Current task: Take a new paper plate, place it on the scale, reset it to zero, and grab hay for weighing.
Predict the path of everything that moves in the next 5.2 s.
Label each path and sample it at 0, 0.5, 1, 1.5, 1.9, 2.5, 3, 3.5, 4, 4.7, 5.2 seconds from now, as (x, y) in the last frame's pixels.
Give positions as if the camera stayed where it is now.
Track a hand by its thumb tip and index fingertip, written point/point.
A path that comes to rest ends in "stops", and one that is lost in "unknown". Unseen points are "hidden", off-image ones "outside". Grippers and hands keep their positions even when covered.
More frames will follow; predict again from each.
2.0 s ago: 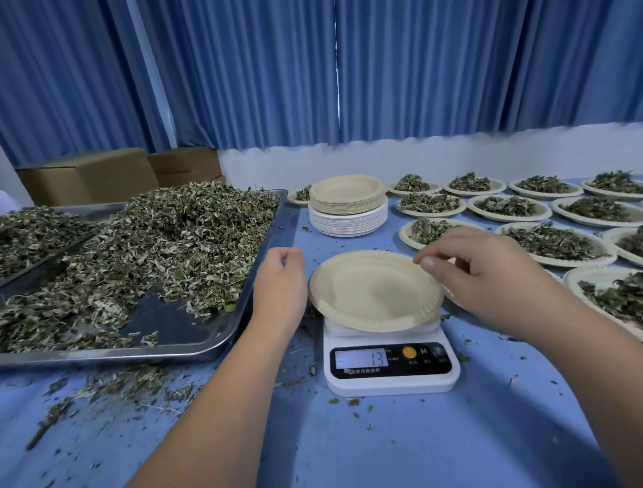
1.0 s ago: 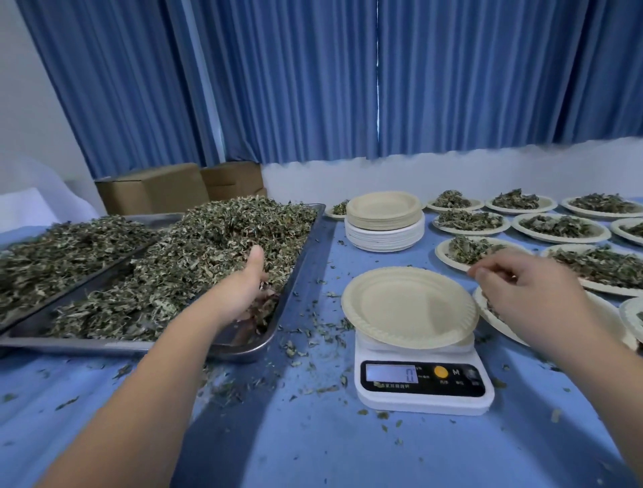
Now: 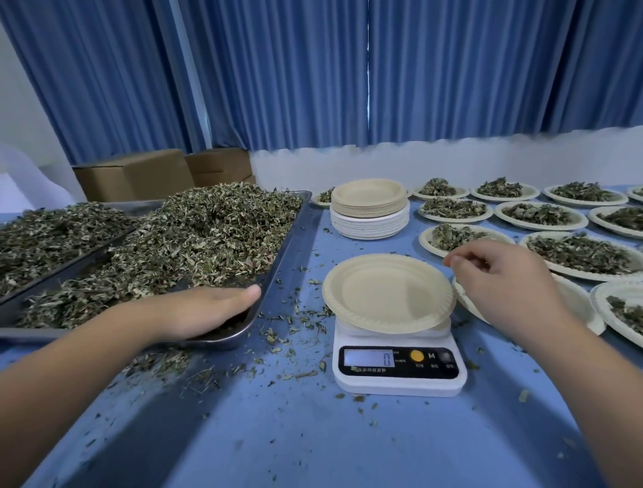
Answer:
handful of dried hay: (245, 274) (244, 275) (244, 276) (393, 295) (393, 295) (393, 295) (393, 295) (393, 295) (393, 295) (393, 295) hidden
handful of dried hay: hidden hidden hidden hidden hidden (240, 288) hidden hidden hidden (389, 275) (383, 281)
left hand: (259, 287)/(261, 289) (245, 330)/(233, 344) (263, 243)/(257, 274) (401, 238)/(416, 248) (279, 238)/(263, 238) (283, 240)/(263, 250) (279, 284)/(271, 288) (259, 322)/(232, 341) (256, 296)/(228, 320) (405, 224)/(399, 223) (366, 208)/(374, 214)

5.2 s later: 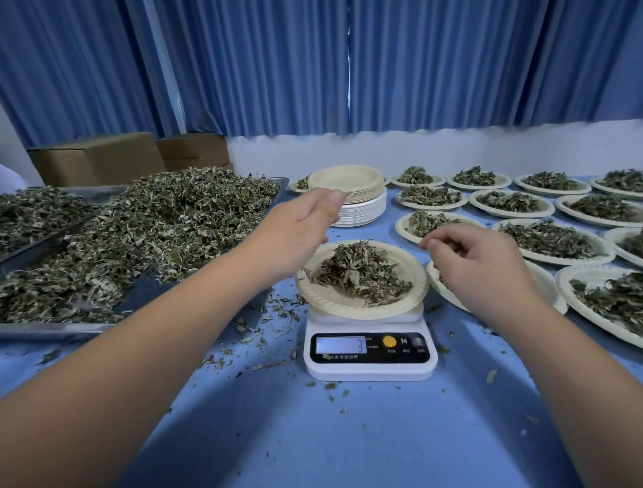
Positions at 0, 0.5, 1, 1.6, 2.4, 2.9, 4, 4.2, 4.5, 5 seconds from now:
handful of dried hay: hidden hidden hidden (202, 294) hidden hidden (358, 273) stops
left hand: (339, 190)/(348, 197) (211, 250)/(205, 235) (213, 257)/(197, 235) (243, 251)/(245, 267) (209, 309)/(172, 337) (212, 295)/(193, 322) (334, 237)/(353, 238) (276, 245)/(286, 251) (228, 254)/(232, 253) (239, 236)/(229, 216)
right hand: (429, 240)/(419, 251) (428, 243)/(417, 253) (427, 244)/(415, 254) stops

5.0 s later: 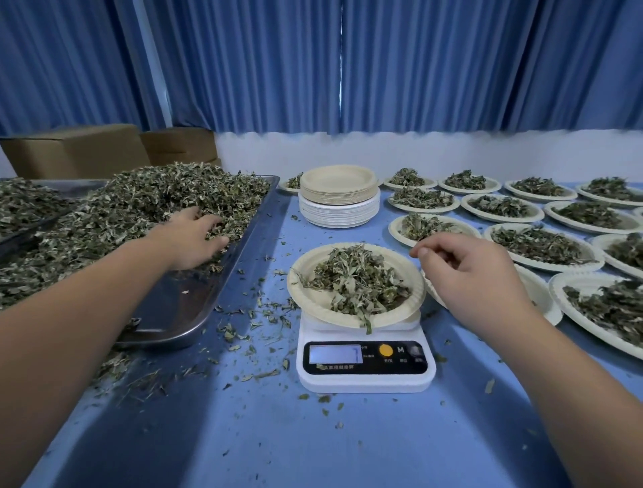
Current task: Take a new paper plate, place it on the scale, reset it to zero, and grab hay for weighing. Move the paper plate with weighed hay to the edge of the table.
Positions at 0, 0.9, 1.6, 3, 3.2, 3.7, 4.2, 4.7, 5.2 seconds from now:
left hand: (228, 236)/(218, 215) (304, 245)/(308, 234) (306, 274)/(303, 259) unknown
right hand: (421, 249)/(410, 262) (438, 256)/(431, 270) (428, 264)/(416, 268) unknown

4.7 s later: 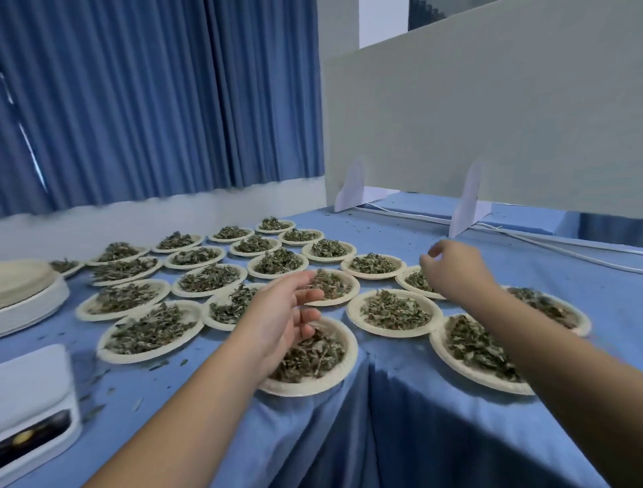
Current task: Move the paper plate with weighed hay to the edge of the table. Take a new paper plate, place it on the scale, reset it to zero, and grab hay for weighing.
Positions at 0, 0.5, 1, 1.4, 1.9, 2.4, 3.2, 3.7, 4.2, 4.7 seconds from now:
beige paper plate: (15, 279) (15, 279) (15, 279) (15, 279) (15, 279) (1, 278) outside outside outside outside
left hand: (313, 276)/(321, 275) outside outside outside outside outside outside outside outside outside
right hand: (427, 258)/(430, 263) (128, 277)/(124, 288) outside outside outside outside outside outside outside outside

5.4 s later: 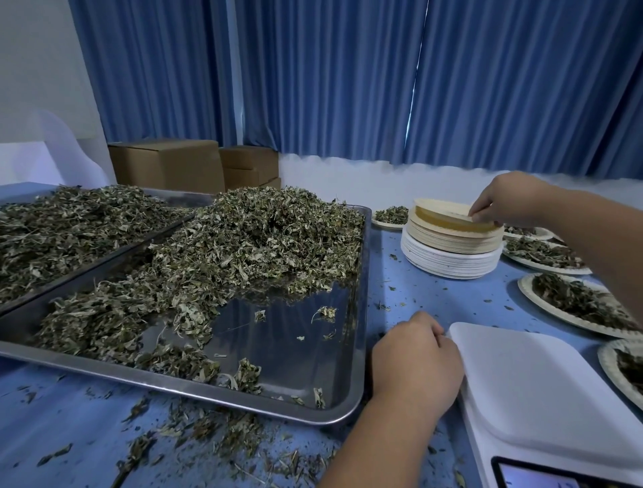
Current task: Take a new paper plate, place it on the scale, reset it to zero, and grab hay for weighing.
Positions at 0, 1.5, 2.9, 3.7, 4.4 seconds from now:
beige paper plate: (455, 211) (543, 388) (553, 388) stops
left hand: (439, 334)/(445, 330) (445, 316)/(448, 314) (409, 302)/(429, 297) (228, 312)/(209, 300) (304, 304)/(267, 295)
right hand: (474, 220)/(472, 221) (637, 455)/(629, 456) (631, 323)/(613, 348) (638, 333)/(589, 347) (611, 330)/(597, 357)

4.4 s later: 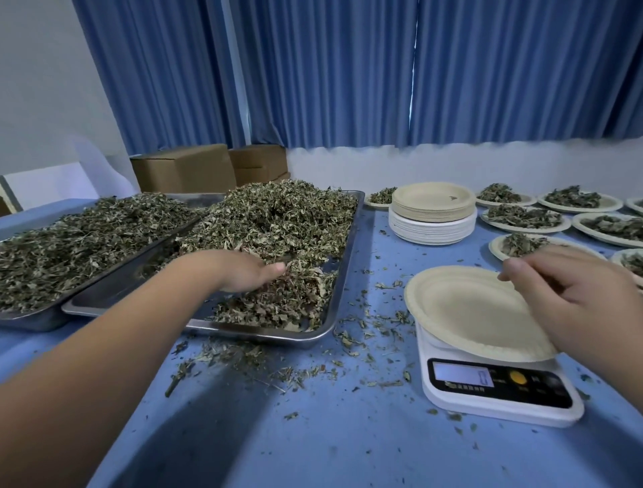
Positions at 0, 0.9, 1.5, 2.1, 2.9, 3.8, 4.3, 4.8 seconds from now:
large handful of dried hay: hidden (310, 310) (292, 291) (323, 251) (509, 308) (509, 308) (509, 308) (498, 307)
left hand: (292, 266)/(270, 267) (333, 299)/(326, 304) (313, 288)/(300, 268) (334, 228)/(336, 219) (522, 249)/(504, 227) (346, 274)/(327, 297) (377, 255)/(371, 248) (421, 278)/(405, 266)
right hand: (506, 259)/(501, 281) (527, 256)/(524, 285) (535, 255)/(528, 284) (541, 251)/(535, 280) (563, 245)/(555, 278) (539, 255)/(529, 272) (479, 282)/(454, 251) (588, 267)/(619, 310)

